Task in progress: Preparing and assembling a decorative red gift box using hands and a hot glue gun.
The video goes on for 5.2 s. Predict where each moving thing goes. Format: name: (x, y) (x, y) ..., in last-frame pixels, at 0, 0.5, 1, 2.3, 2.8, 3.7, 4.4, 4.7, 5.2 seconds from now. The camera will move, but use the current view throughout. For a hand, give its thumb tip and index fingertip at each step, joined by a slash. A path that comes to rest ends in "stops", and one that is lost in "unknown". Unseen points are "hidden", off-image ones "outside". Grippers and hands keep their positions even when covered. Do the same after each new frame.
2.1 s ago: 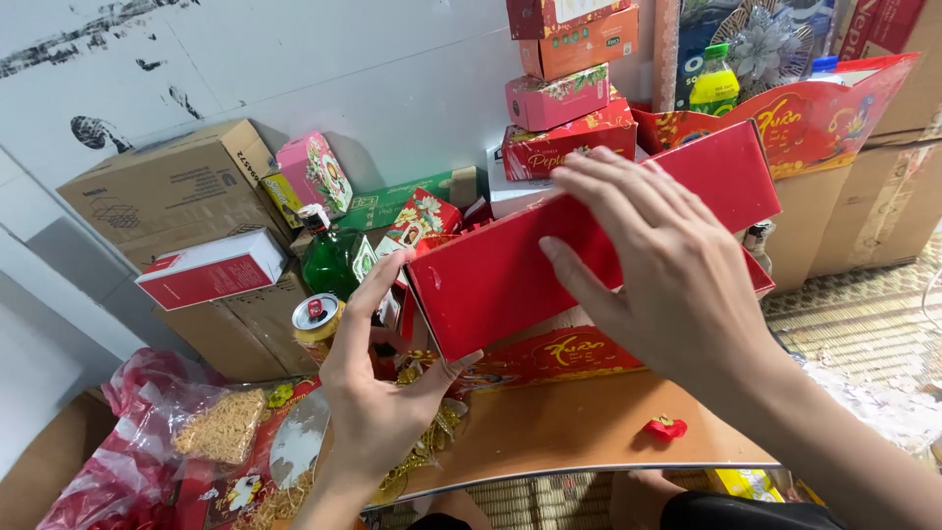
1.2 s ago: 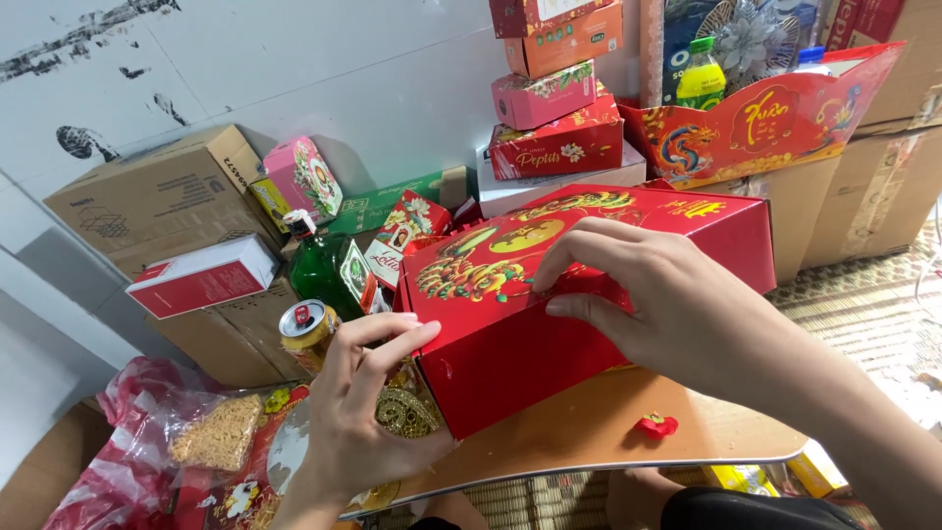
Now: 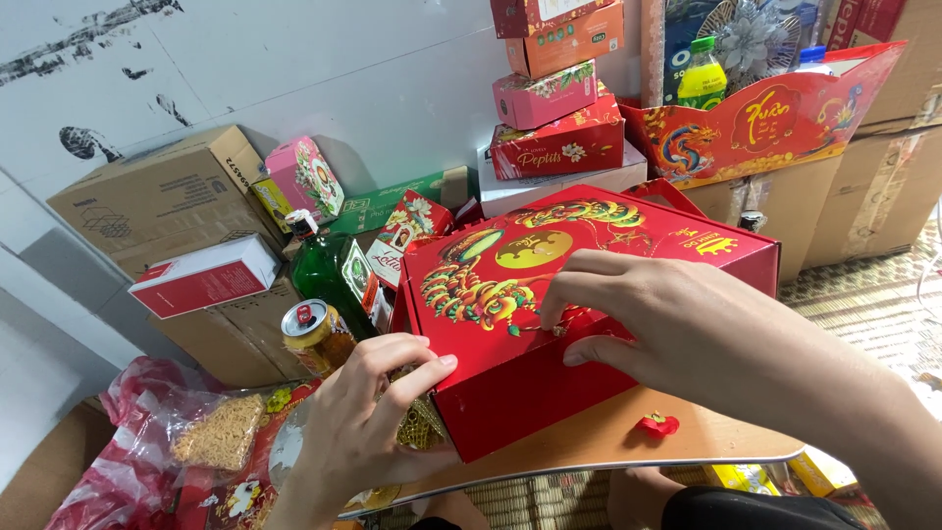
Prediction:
red gift box with lion dance artwork: (574, 299) (572, 301) (572, 299) (462, 111) (509, 82) (493, 70) (482, 143) (444, 161) (476, 150)
left hand: (480, 434)/(450, 359) (480, 432)/(454, 362) (477, 429)/(451, 354) (261, 32)/(309, 39) (311, 66)/(374, 74) (330, 114)/(352, 98) (357, 102)/(346, 91) (363, 98)/(362, 82) (454, 126)/(432, 32)
right hand: (595, 348)/(566, 317) (581, 332)/(568, 328) (589, 297)/(579, 270) (622, 65)/(645, 34) (652, 11)/outside (695, 49)/(661, 29) (531, 222)/(541, 177) (516, 263)/(522, 230) (506, 269)/(514, 232)

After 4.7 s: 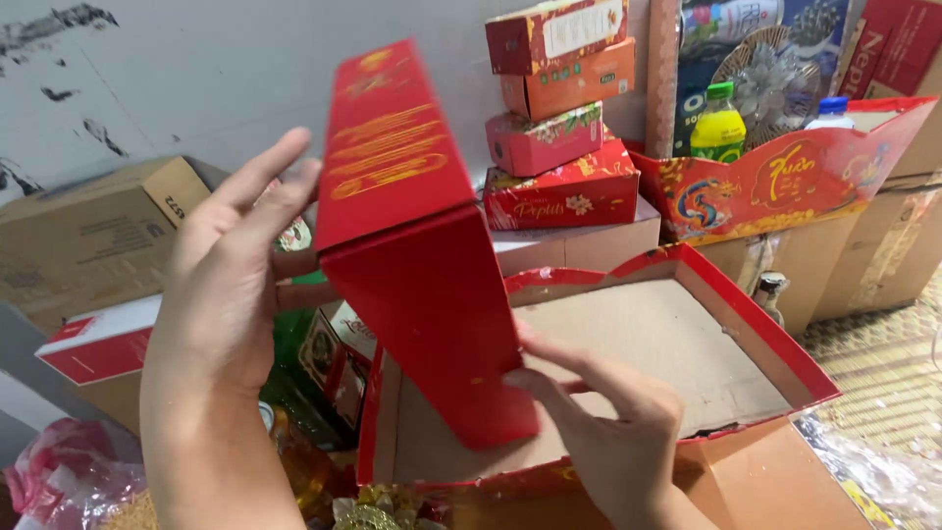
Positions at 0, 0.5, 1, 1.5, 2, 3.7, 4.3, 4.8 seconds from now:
red gift box with lion dance artwork: (419, 250) (465, 246) (462, 251) (460, 255) (462, 258) hidden (490, 286) (534, 294)
left hand: (299, 171)/(309, 139) (433, 260)/(403, 83) (462, 278)/(404, 139) stops
right hand: (516, 383)/(525, 341) (502, 387)/(513, 340) (590, 350)/(576, 304) (596, 342)/(583, 300) (593, 346)/(583, 303) (617, 328)/(601, 306) (624, 363)/(572, 353) (735, 413)/(656, 417)

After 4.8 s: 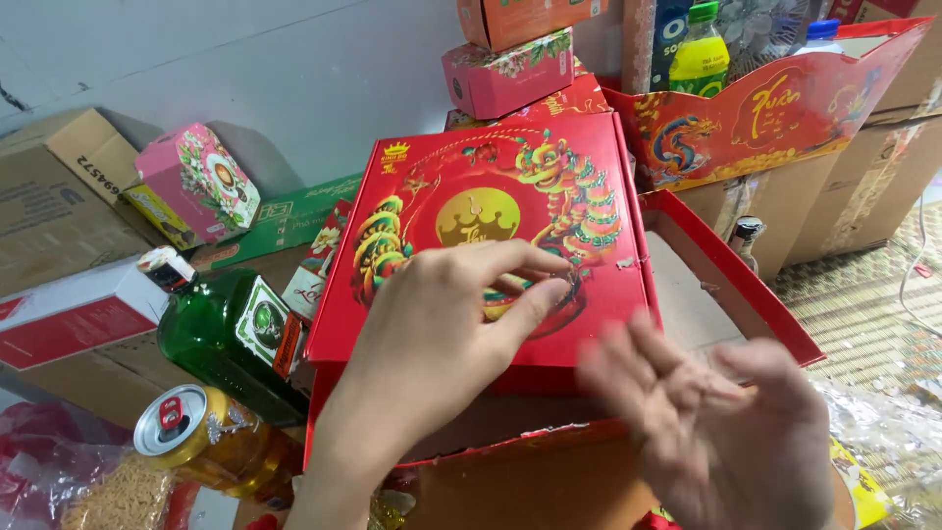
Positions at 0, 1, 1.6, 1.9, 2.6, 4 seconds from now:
left hand: (557, 301)/(558, 278) (572, 315)/(564, 289) (546, 315)/(546, 289) (549, 316)/(545, 290) (540, 300)/(537, 290) (535, 298)/(528, 285)
right hand: (714, 367)/(628, 375) (728, 312)/(686, 325) (726, 323)/(683, 338) (727, 323)/(688, 341) (734, 331)/(681, 345) (733, 330)/(682, 347)

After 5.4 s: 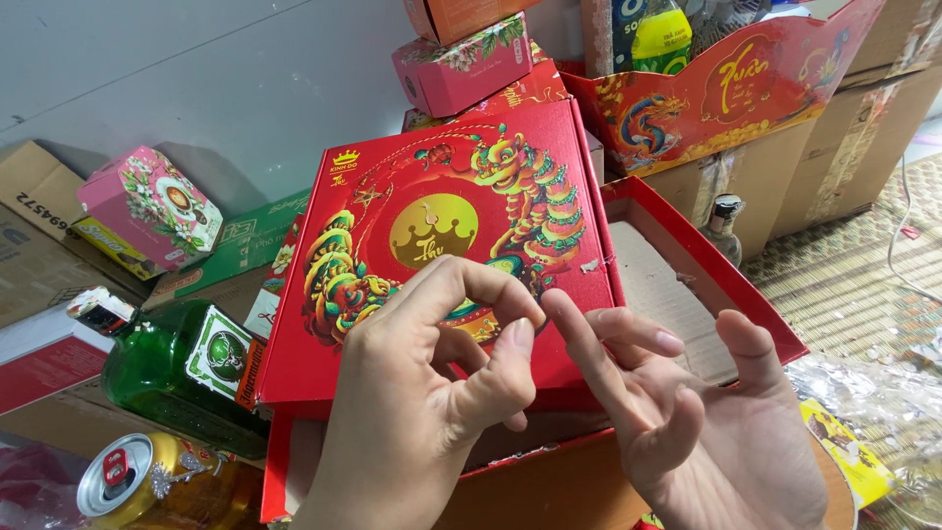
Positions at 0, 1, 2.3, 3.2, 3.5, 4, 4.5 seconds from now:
left hand: (526, 350)/(525, 330) (530, 330)/(525, 307) (511, 315)/(496, 296) (525, 310)/(505, 295) (526, 309)/(509, 293) (506, 303)/(497, 296) (505, 307)/(495, 300)

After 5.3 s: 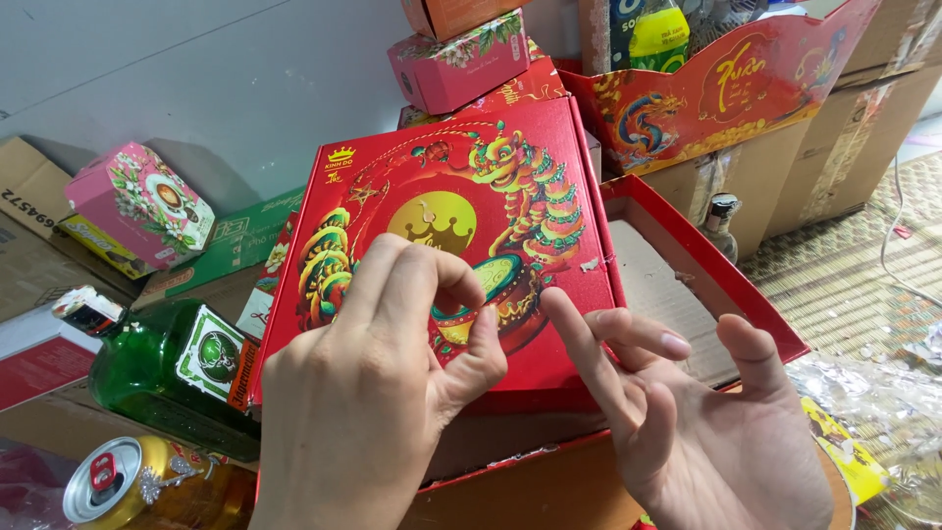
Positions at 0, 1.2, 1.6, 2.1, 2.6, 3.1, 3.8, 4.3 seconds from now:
left hand: (464, 313)/(446, 290) (569, 325)/(561, 297) (562, 325)/(553, 310) (559, 321)/(567, 284) (551, 322)/(572, 283) (553, 320)/(576, 283) (518, 299)/(513, 280) (536, 324)/(527, 301)
right hand: (715, 318)/(685, 343) (725, 315)/(715, 334) (727, 314)/(717, 333) (734, 316)/(717, 344) (737, 315)/(723, 348) (735, 317)/(723, 350) (731, 314)/(719, 349) (722, 319)/(712, 356)

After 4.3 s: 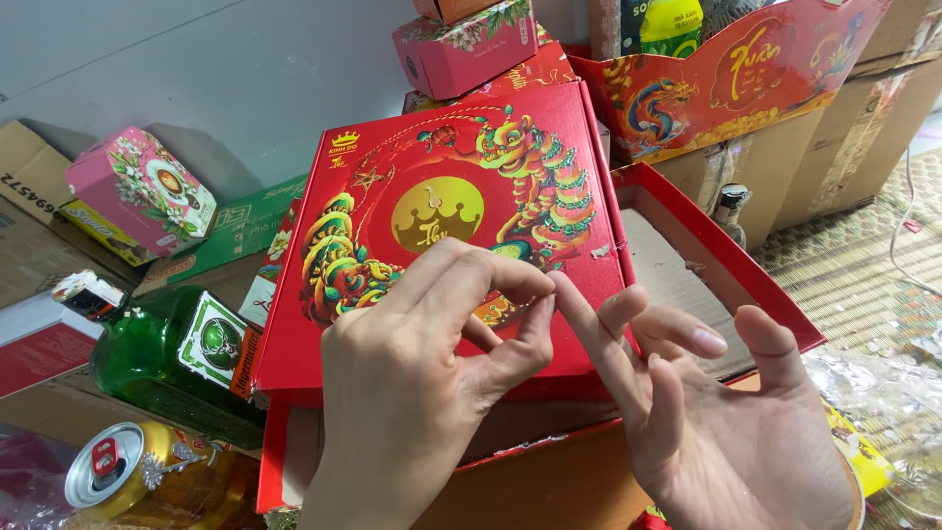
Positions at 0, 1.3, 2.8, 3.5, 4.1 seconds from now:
left hand: (544, 313)/(536, 290) (512, 288)/(491, 276) unknown
right hand: (735, 311)/(724, 348) (735, 310)/(724, 348) outside (489, 165)/(482, 142) (426, 190)/(435, 184)

